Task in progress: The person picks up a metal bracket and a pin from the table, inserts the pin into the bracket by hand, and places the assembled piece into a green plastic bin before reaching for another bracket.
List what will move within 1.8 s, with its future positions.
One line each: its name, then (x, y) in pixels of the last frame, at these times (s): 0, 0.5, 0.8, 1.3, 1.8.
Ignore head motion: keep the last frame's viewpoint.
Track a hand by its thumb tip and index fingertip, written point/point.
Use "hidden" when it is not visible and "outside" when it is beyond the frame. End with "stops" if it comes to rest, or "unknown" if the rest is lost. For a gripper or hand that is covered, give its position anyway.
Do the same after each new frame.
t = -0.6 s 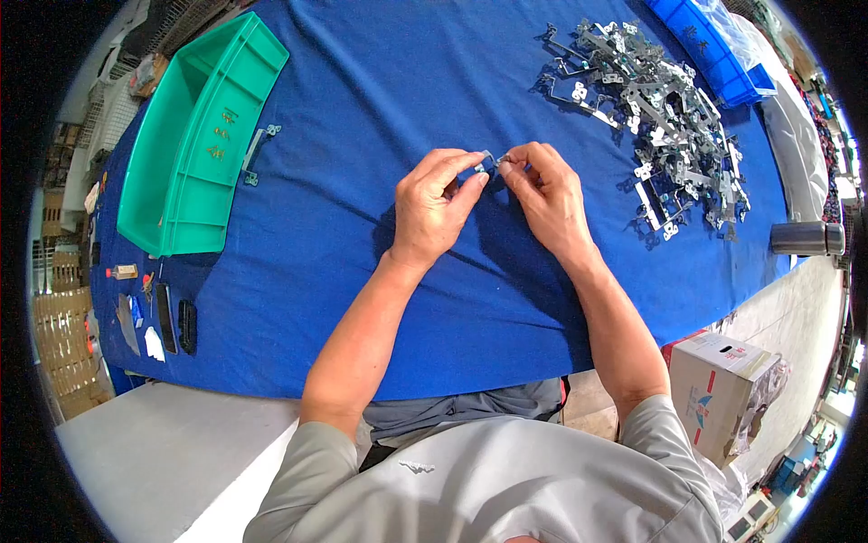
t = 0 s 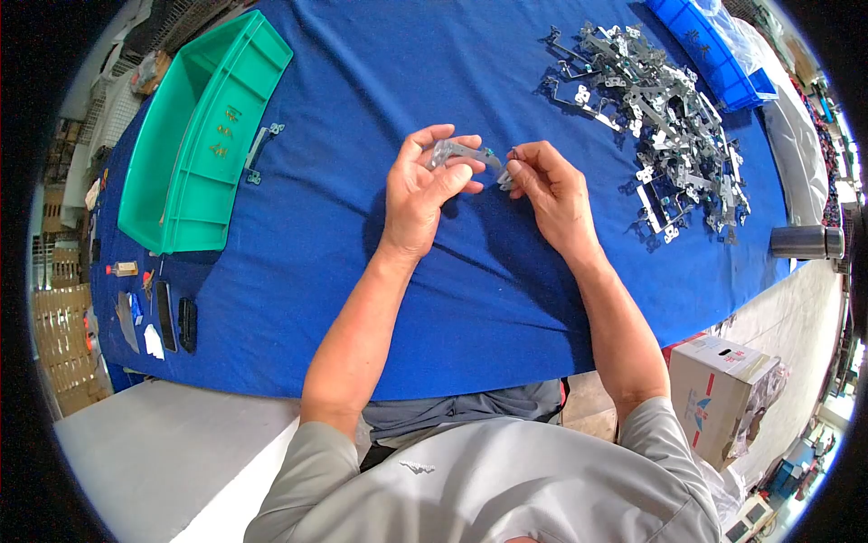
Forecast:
metal bracket: (472, 155) (467, 158) (474, 160) (492, 168) (505, 179)
left hand: (459, 155)/(457, 127) (455, 155)/(461, 136) (457, 156)/(464, 148) (478, 167)/(481, 150) (486, 175)/(492, 162)

